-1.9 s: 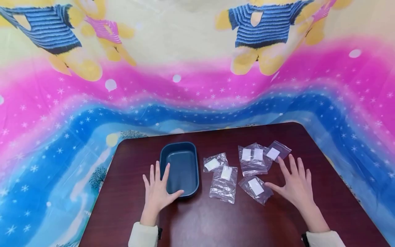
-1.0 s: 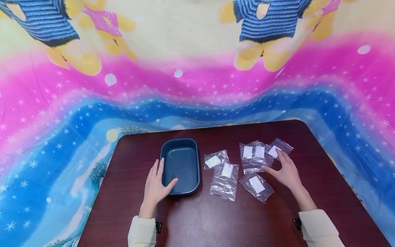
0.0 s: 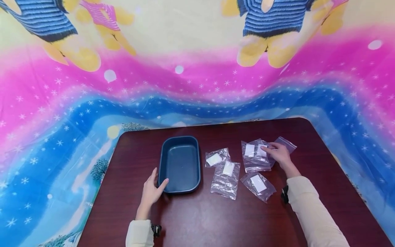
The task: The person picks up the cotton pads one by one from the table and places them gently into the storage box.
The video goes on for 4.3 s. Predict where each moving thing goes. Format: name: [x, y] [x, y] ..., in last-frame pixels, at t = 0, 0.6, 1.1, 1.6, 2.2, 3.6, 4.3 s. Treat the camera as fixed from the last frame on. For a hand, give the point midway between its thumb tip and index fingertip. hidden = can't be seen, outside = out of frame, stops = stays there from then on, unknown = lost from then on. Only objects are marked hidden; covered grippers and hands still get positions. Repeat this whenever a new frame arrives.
clear zip bag with cotton pad: [256, 156] [255, 156] [254, 155] [254, 153] [256, 149] [242, 145] [224, 146]
left hand: [163, 174] [164, 179] [165, 180] stops
right hand: [269, 145] [264, 147] [264, 149] [263, 146] [267, 142] [253, 135] [234, 136]

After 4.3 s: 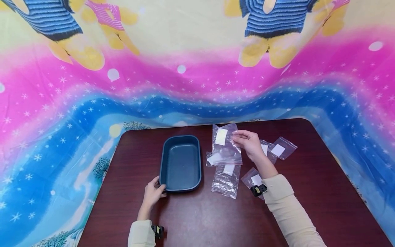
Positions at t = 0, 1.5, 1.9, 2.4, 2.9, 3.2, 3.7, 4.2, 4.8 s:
clear zip bag with cotton pad: [225, 145] [189, 160] [187, 162] [186, 168] stops
right hand: [236, 136] [194, 151] [191, 153] [193, 155] [195, 154] [198, 151] [204, 148] [212, 146] [224, 146]

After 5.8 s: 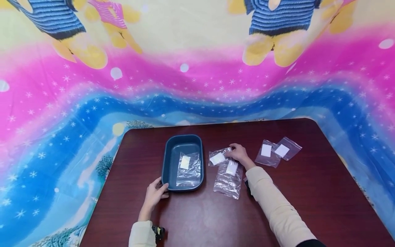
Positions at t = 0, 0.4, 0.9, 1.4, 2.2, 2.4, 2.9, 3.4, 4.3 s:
small clear zip bag with cotton pad: [220, 157] [221, 156] [222, 156] [224, 154] [225, 148] [224, 147] [216, 146] [204, 148] [189, 157]
right hand: [229, 150] [230, 152] [230, 151] [231, 149] [231, 142] [230, 141] [222, 139] [211, 141] [195, 150]

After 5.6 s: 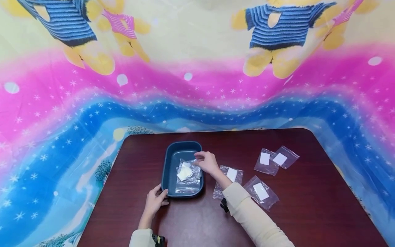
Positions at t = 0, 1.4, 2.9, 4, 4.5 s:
clear zip bag with cotton pad: [261, 193] [261, 193] [261, 193] [261, 193] [271, 188]
right hand: [195, 159] [220, 162] [259, 176] [269, 187] [268, 191]

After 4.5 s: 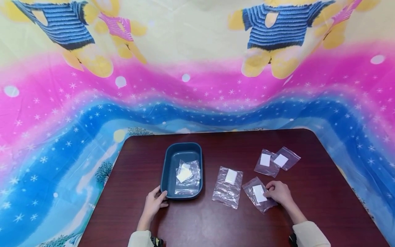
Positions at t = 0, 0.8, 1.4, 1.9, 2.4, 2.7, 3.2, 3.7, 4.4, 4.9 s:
clear zip bag with cotton pad: [259, 194] [260, 191] [260, 192] [257, 187] [249, 182] [243, 180] [229, 175] [215, 171] [199, 168] [189, 164]
right hand: [268, 193] [269, 192] [270, 189] [266, 184] [258, 179] [251, 177] [239, 173] [224, 168] [206, 164] [196, 160]

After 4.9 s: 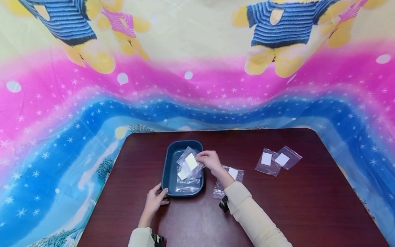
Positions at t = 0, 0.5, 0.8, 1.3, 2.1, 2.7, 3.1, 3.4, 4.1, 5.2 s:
large clear zip bag with cotton pad: [231, 180] [231, 180] [231, 180] [231, 180] [231, 180] [231, 180] [231, 180] [231, 180] [231, 188] [228, 187]
right hand: [198, 158] [192, 160] [194, 160] [199, 159] [215, 163] [226, 165] [233, 165] [235, 166] [236, 172] [238, 174]

